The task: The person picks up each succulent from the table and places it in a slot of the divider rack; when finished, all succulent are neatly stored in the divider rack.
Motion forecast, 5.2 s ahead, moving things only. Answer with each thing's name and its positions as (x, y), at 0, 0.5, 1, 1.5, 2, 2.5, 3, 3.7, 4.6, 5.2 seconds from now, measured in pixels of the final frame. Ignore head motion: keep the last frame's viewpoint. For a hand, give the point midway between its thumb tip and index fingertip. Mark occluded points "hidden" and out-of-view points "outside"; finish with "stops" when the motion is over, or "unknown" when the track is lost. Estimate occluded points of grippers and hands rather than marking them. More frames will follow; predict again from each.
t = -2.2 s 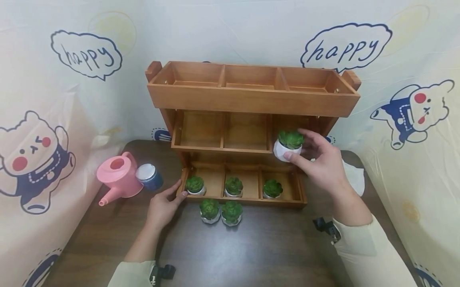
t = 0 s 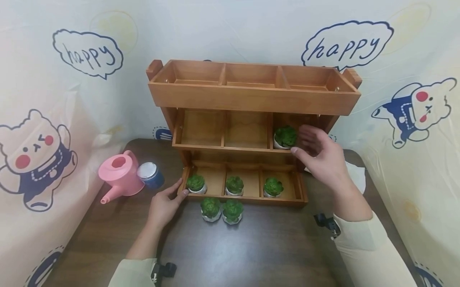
right hand: (290, 138) (295, 146) (288, 157) (278, 165) (266, 175) (257, 182) (247, 194) (238, 212) (226, 211) (221, 214)

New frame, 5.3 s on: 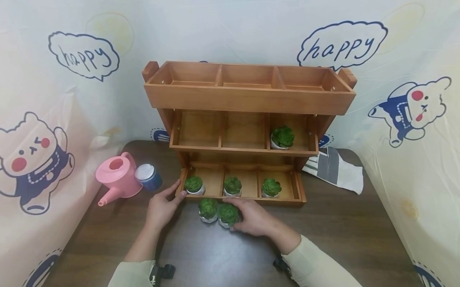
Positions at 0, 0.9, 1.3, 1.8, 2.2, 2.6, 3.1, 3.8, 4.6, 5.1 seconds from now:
green succulent in white pot: (229, 215) (230, 215) (228, 208) (226, 196) (227, 186) (228, 176) (231, 167) (233, 151) (235, 136) (234, 133)
right hand: (220, 214) (221, 212) (220, 204) (219, 192) (220, 184) (222, 174) (224, 164) (226, 149) (229, 135) (229, 132)

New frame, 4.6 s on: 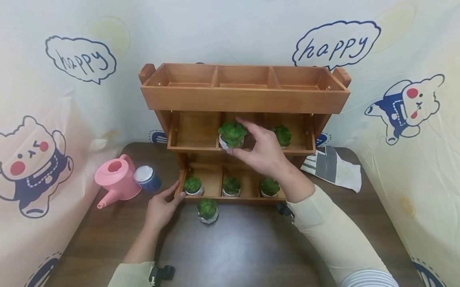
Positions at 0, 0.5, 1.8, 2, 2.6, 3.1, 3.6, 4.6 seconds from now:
right hand: (226, 135) (226, 132) (223, 134) (223, 135) (225, 137) (231, 142) (230, 148) (218, 173)

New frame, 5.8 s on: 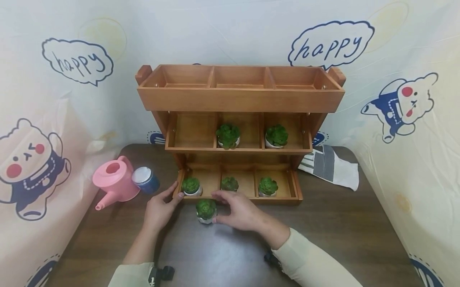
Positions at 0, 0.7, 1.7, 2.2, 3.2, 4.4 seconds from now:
green succulent in white pot: (206, 211) (206, 211) (203, 216) (204, 216) (201, 214) (196, 190)
right hand: (205, 208) (202, 208) (194, 215) (195, 213) (193, 211) (188, 189)

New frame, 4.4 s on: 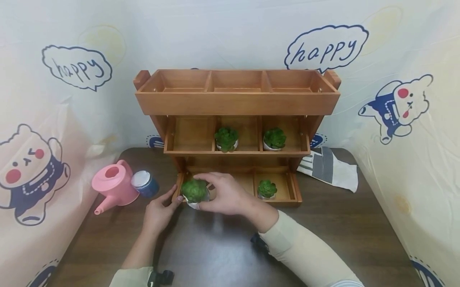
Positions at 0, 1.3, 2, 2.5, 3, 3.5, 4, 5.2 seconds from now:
green succulent in white pot: (195, 193) (184, 160) (180, 142) stops
right hand: (187, 192) (176, 160) (173, 141) (172, 134) (172, 135) (177, 137) (178, 139) (193, 162)

